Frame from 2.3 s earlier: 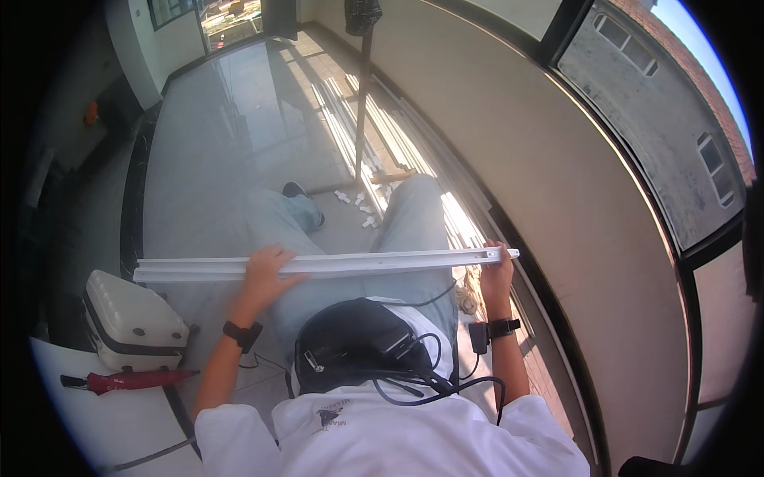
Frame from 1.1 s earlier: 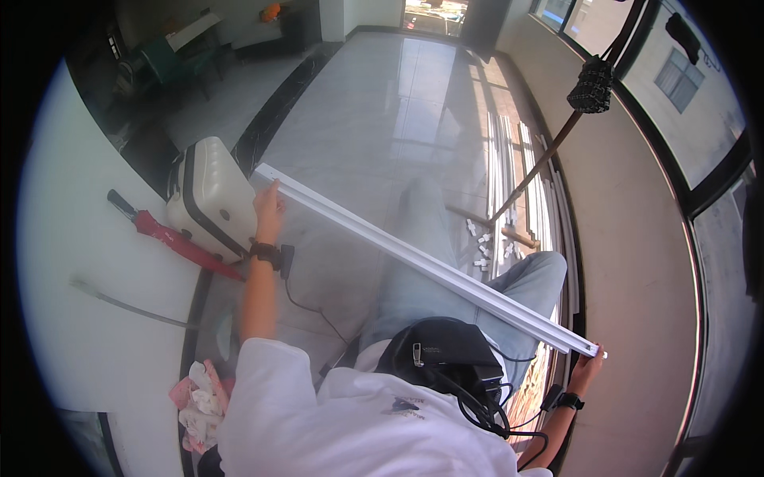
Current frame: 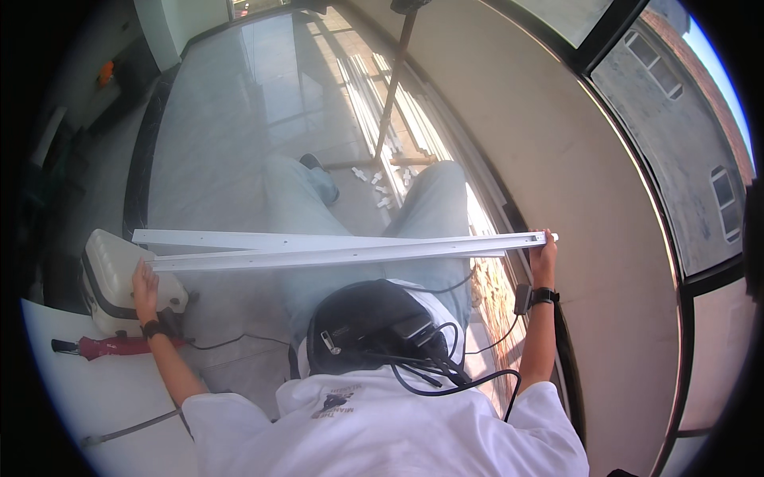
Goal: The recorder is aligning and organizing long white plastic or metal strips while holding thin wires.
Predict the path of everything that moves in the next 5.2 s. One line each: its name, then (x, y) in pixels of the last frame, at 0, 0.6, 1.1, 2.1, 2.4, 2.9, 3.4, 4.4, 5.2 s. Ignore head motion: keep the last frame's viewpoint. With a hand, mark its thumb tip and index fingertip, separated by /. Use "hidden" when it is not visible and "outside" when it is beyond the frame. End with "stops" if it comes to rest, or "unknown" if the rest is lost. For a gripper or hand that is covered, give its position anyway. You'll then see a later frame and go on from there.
long white plastic channel strip: (352, 255) (375, 256) (376, 268) (373, 271) (378, 272) (363, 273) (380, 271) (375, 271) (482, 274)
long white plastic channel strip: (316, 243) (316, 243) (316, 243) (316, 243) (316, 243) (316, 243) (309, 238) (363, 235) (372, 234)
small white plastic connector: (543, 238) (550, 239) (554, 243) (561, 257) (556, 263) (614, 272) (372, 208) (500, 225) (563, 274)
pair of thin copper wires: hidden hidden (148, 281) (157, 268) (158, 263) (139, 257) (181, 247) (170, 242) (211, 272)
left hand: (132, 274)/(137, 271) (144, 268)/(150, 273) (128, 269)/(132, 276) (152, 260)/(162, 262) (154, 256)/(163, 256) (145, 251)/(151, 257) (179, 233)/(188, 241) (162, 232)/(175, 243) (108, 263)/(108, 272)
right hand: (542, 223)/(536, 224) (554, 227)/(547, 227) (559, 230)/(553, 231) (570, 246)/(562, 243) (563, 252)/(556, 250) (615, 259)/(611, 253) (386, 217)/(381, 206) (492, 223)/(491, 214) (558, 281)/(560, 268)

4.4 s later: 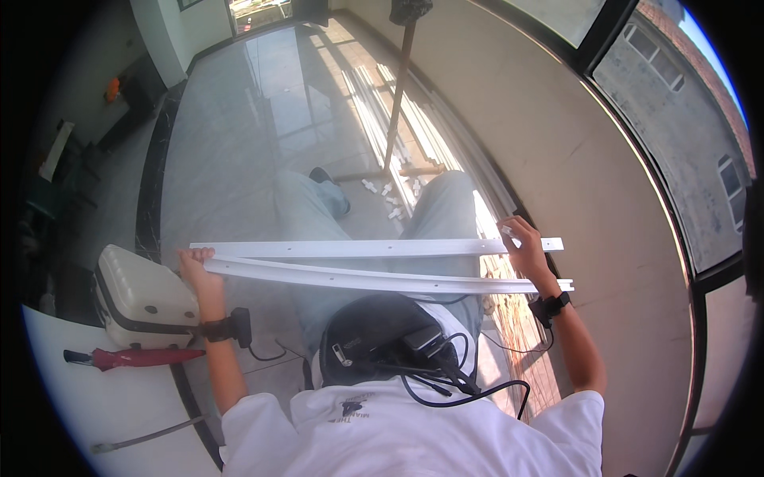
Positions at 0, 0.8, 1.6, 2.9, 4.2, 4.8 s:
long white plastic channel strip: (388, 283) (494, 284) (572, 174) hidden hidden hidden
long white plastic channel strip: (376, 248) (385, 246) (385, 246) (385, 246) (406, 234) (400, 240)
small white plastic connector: (510, 235) (573, 281) (557, 148) outside (562, 360) (520, 311)
pair of thin copper wires: (186, 255) (226, 284) (208, 270) hidden (559, 344) hidden
left hand: (178, 245)/(191, 256) (123, 274)/(123, 282) (129, 186)/(128, 201) unknown
right hand: (502, 234)/(501, 225) (569, 289)/(571, 275) (562, 148)/(564, 143) outside (563, 359)/(565, 357) (527, 292)/(523, 291)

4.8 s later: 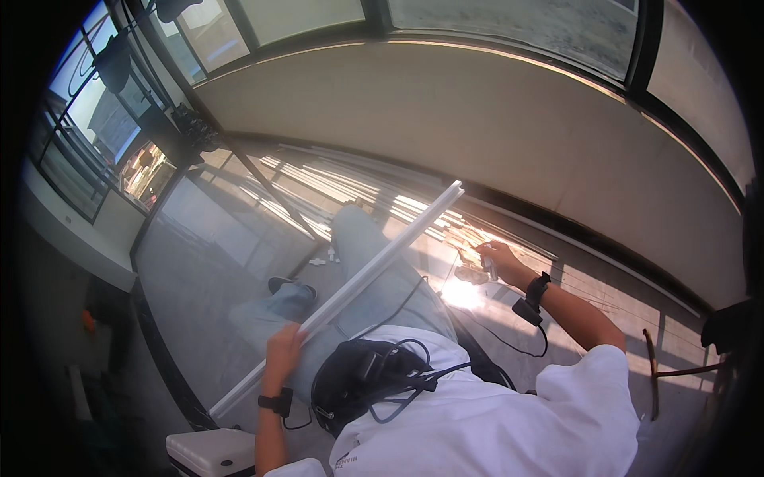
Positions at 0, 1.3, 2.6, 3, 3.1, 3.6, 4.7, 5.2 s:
long white plastic channel strip: (346, 292) (349, 303) (350, 304) (349, 303) (348, 306) (345, 307) (292, 362) (292, 368)
small white plastic connector: (489, 265) (473, 187) (471, 191) (470, 185) (471, 194) (463, 206) (473, 187) (474, 178)
left hand: (304, 329)/(298, 326) (317, 346)/(306, 342) (317, 345)/(305, 343) (317, 345)/(304, 343) (315, 347)/(304, 345) (318, 344)/(305, 342) (211, 424)/(216, 415) (209, 427)/(215, 412)
right hand: (481, 246)/(479, 247) (472, 176)/(471, 177) (471, 178)/(470, 177) (467, 179)/(466, 176) (471, 186)/(469, 184) (474, 187)/(468, 188) (466, 179)/(461, 185) (472, 169)/(469, 175)

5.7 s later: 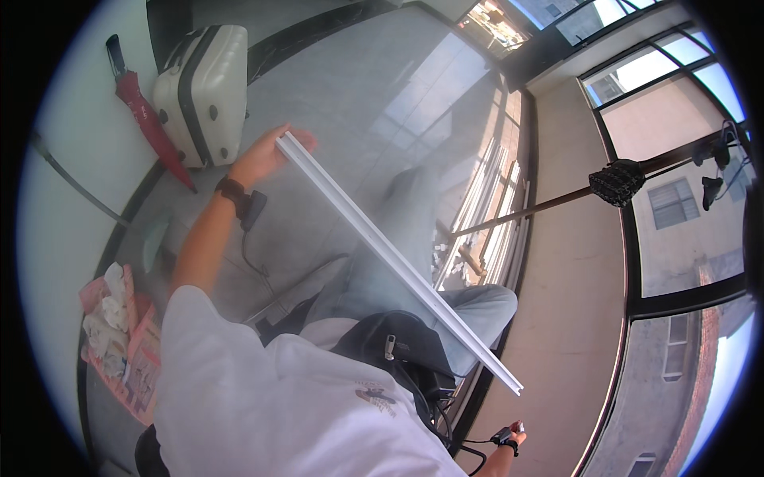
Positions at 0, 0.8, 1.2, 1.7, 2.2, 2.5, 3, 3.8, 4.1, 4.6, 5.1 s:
long white plastic channel strip: (400, 265) (458, 311) (455, 312) (457, 310) (457, 309) (460, 314) stops
small white plastic connector: (518, 428) (474, 335) (472, 333) (475, 335) (472, 332) (473, 334) stops
pair of thin copper wires: hidden hidden (390, 188) (396, 187) (381, 166) (390, 170) (401, 162) (370, 137) (377, 118) (385, 131) (370, 110)
left hand: (285, 119)/(305, 132) (400, 182)/(415, 209) (379, 142)/(387, 167) (390, 183)/(391, 190) (367, 137)/(369, 142) (388, 176)/(399, 177) (405, 169)/(415, 171) (344, 79)/(350, 80) (379, 123)/(385, 127) (386, 141)/(390, 144) (376, 123)/(383, 123)
right hand: (529, 414)/(525, 409) (458, 336)/(474, 325) (458, 332)/(472, 324) (459, 332)/(474, 325) (458, 329)/(473, 322) (458, 330)/(473, 323) stops

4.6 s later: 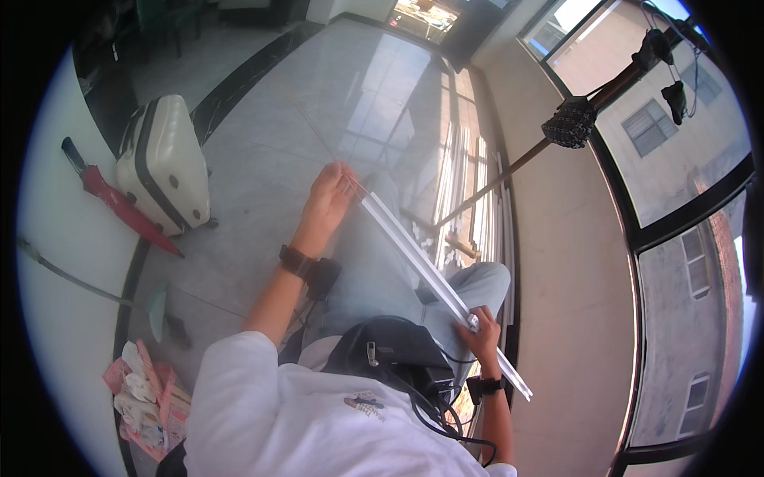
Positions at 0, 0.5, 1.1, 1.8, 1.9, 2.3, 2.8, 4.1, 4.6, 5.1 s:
long white plastic channel strip: (454, 299) (455, 304) (456, 303) (456, 304) (454, 301) (455, 301) (453, 299) (453, 292) (454, 300) (477, 339)
small white plastic connector: (473, 321) (475, 324) (478, 326) (476, 325) (476, 323) (478, 326) (477, 326) (475, 320) (473, 322) (488, 363)
pair of thin copper wires: (328, 150) (310, 136) (324, 135) (332, 123) (333, 124) (325, 132) (339, 127) (333, 83) (305, 53) (297, 94)
left hand: (331, 160)/(336, 161) (318, 146)/(325, 143) (322, 129)/(326, 130) (363, 174)/(367, 176) (355, 164)/(358, 167) (313, 119)/(319, 120) (366, 174)/(371, 174) (364, 139)/(366, 142) (323, 95)/(328, 98) (306, 148)/(311, 149)
right hand: (458, 321)/(472, 312) (460, 324)/(473, 315) (459, 324)/(474, 315) (459, 323)/(474, 315) (458, 322)/(472, 313) (458, 324)/(474, 315) (459, 323)/(474, 315) (457, 318)/(472, 310) (457, 320)/(471, 312) (476, 368)/(483, 357)

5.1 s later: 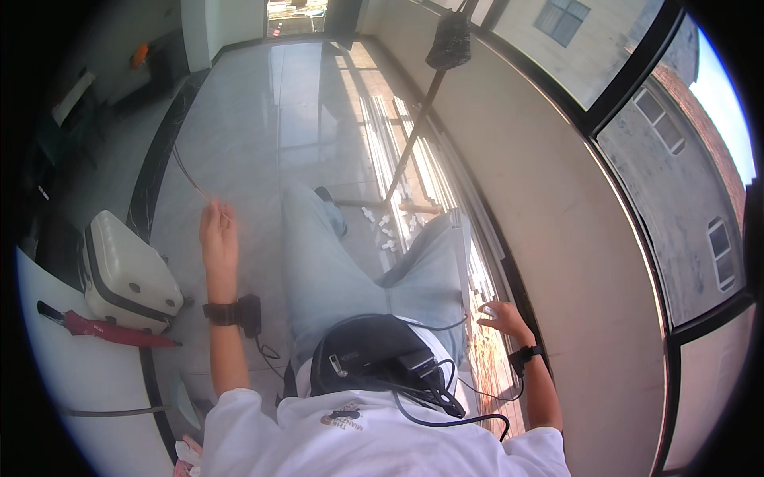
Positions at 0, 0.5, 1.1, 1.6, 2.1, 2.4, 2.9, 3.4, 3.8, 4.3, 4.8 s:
long white plastic channel strip: (466, 292) (463, 289) (496, 352) (510, 257) hidden hidden hidden hidden hidden hidden hidden
small white plastic connector: (487, 311) (472, 307) (494, 373) (509, 259) (440, 190) (461, 227) (574, 292) (647, 306) (543, 370) (517, 405) hidden
pair of thin copper wires: (179, 162) (184, 178) (196, 170) (218, 174) (305, 165) (444, 172) (538, 291) (618, 294) (539, 361) (514, 383) (503, 392)
left hand: (210, 203)/(215, 202) (210, 209)/(216, 207) (223, 213)/(230, 214) (232, 202)/(239, 203) (332, 236)/(333, 241) (404, 295)/(399, 298) (411, 329)/(411, 324) (393, 275)/(391, 274) (300, 237)/(299, 244) (292, 243)/(295, 248) (292, 240)/(295, 245)
right hand: (477, 321)/(480, 307) (464, 310)/(471, 301) (484, 375)/(496, 375) (501, 263)/(512, 259) (422, 177)/(406, 182) (457, 197)/(436, 201) (583, 267)/(570, 271) (649, 291)/(643, 292) (544, 371)/(544, 370) (518, 407)/(516, 406) (518, 414)/(517, 413)

